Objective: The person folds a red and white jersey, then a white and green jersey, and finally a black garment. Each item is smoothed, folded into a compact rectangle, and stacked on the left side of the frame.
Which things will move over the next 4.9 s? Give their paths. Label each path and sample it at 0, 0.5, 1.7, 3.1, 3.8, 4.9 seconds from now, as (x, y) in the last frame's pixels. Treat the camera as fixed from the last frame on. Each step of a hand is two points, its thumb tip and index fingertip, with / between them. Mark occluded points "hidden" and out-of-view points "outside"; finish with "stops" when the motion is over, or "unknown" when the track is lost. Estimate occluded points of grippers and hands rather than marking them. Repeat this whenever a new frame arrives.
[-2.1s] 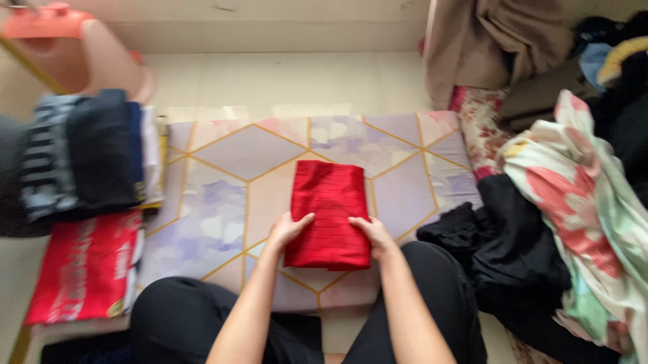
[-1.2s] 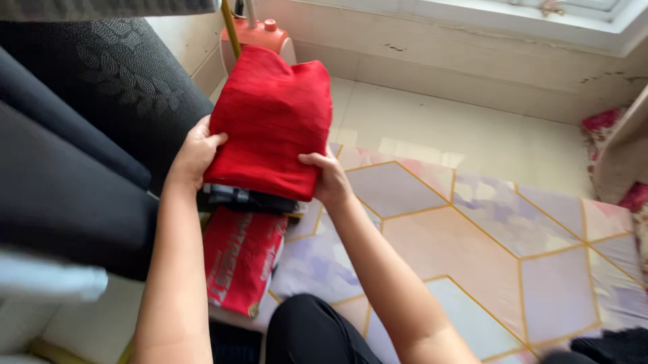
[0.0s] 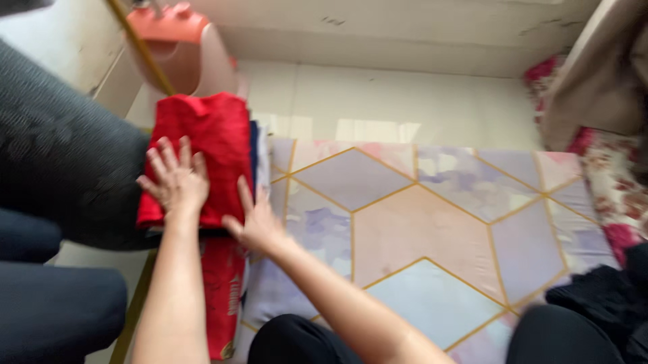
white and green number 32 jersey: hidden hidden outside (488, 343) (459, 316) (476, 328)
left hand: (198, 154)/(181, 136) (418, 278)/(409, 246) outside/(634, 354) (321, 307)/(339, 292) (447, 327)/(415, 291) (444, 310)/(437, 303)
right hand: (224, 223)/(245, 176) (471, 269)/(468, 262) outside outside (457, 320)/(439, 310) (467, 326)/(451, 320)

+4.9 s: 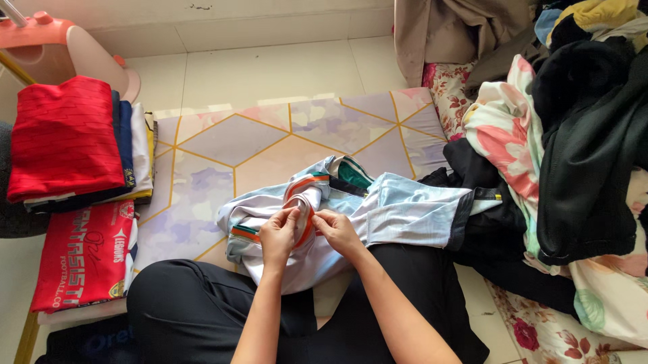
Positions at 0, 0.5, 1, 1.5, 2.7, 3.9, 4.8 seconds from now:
white and green number 32 jersey: (324, 220) (322, 219) (322, 222) (322, 230) (344, 212) (325, 198) (267, 187)
left hand: (296, 211)/(296, 210) (251, 209)/(252, 204) (265, 221)/(256, 196) (298, 268)/(287, 267) (320, 230)/(312, 208) (257, 212)/(253, 206) (144, 202)/(161, 185)
right hand: (314, 218)/(306, 219) (348, 197)/(342, 199) (380, 192)/(394, 185) (335, 216)/(334, 199) (351, 195)/(346, 198) (412, 183)/(420, 178) (345, 141)/(342, 150)

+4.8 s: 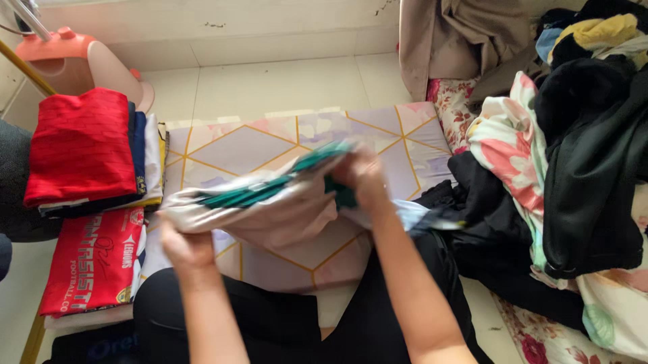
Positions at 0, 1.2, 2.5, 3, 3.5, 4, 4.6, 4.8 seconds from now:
white and green number 32 jersey: (278, 200) (313, 212) (321, 232) (339, 229) (320, 224) stops
left hand: (160, 212)/(177, 196) (316, 254)/(311, 236) (304, 236)/(303, 215) (277, 172)/(285, 168) (327, 221)/(329, 216) (337, 229)/(332, 221) (321, 209)/(327, 201) (320, 215)/(318, 209)
right hand: (357, 157)/(354, 166) (342, 208)/(345, 206) (341, 257)/(341, 262) (327, 240)/(326, 230) (360, 212)/(350, 200) (367, 224)/(352, 205) (336, 209)/(338, 198) (349, 209)/(344, 200)

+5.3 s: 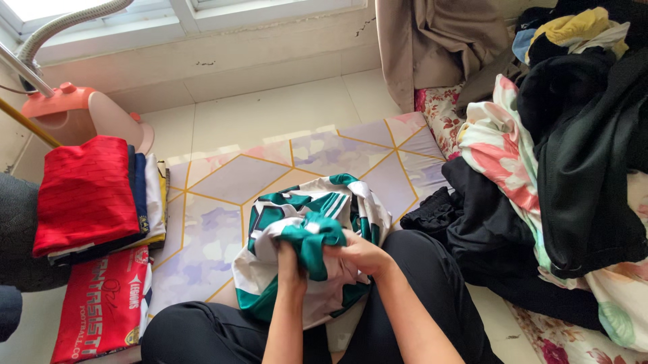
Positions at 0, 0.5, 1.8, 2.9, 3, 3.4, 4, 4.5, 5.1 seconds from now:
white and green number 32 jersey: (309, 245) (311, 248) (293, 254) (301, 246) (297, 242) (300, 242) (300, 233) (289, 243) (279, 243)
left hand: (285, 229)/(294, 221) (222, 243)/(205, 237) (312, 246)/(301, 242) (326, 206)/(333, 188) (324, 210)/(332, 190) (320, 210)/(299, 193) (233, 189)/(223, 179) (291, 208)/(301, 200) (270, 214)/(283, 210)
right hand: (327, 246)/(317, 238) (403, 191)/(381, 184) (321, 228)/(326, 230) (326, 223)/(321, 218) (330, 221)/(325, 213) (332, 216)/(323, 206) (393, 146)/(394, 122) (312, 210)/(306, 206) (306, 212)/(298, 212)

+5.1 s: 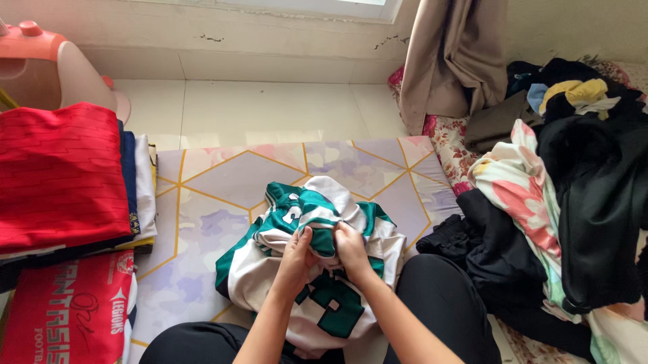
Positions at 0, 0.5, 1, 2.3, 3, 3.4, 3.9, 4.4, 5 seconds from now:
white and green number 32 jersey: (312, 261) (319, 264) (316, 268) (349, 200) (345, 210) (347, 212) (346, 211) (351, 217) (343, 215)
left hand: (308, 230)/(320, 226) (321, 260)/(317, 231) (276, 232)/(245, 211) (275, 219)/(280, 230) (319, 246)/(306, 235) (315, 247)/(314, 248) (304, 232)/(312, 241) (308, 251)/(297, 246) (313, 260)/(306, 229)
right hand: (338, 229)/(329, 228) (400, 191)/(392, 197) (369, 275)/(376, 264) (434, 190)/(461, 165) (353, 227)/(344, 227) (359, 226)/(352, 224) (324, 251)/(320, 250) (368, 241)/(362, 237) (367, 251)/(368, 248)

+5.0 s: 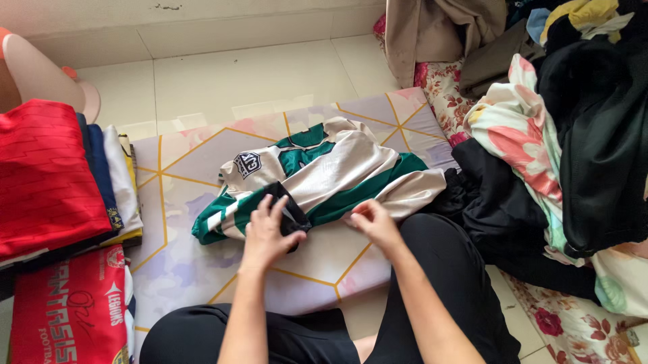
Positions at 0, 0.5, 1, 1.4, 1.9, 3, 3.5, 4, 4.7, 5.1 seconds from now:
white and green number 32 jersey: (324, 182) (308, 181) (307, 181) (312, 190) (318, 199) (322, 196) (332, 195) (331, 182) (326, 161) (320, 160)
left hand: (298, 231)/(285, 200) (213, 209)/(192, 206) (228, 230)/(216, 222) (236, 237)/(225, 229) (229, 248)/(231, 233) (252, 247)/(251, 239) (229, 254)/(215, 240) (228, 163)/(246, 158) (239, 262)/(229, 254) (245, 235)/(236, 236)
right hand: (354, 215)/(355, 213) (380, 188)/(388, 172) (455, 135)/(450, 133) (417, 199)/(417, 195) (435, 196)/(433, 189) (454, 195)/(454, 190) (504, 205)/(494, 199) (419, 118)/(412, 114) (466, 181)/(465, 179) (435, 164)/(436, 161)

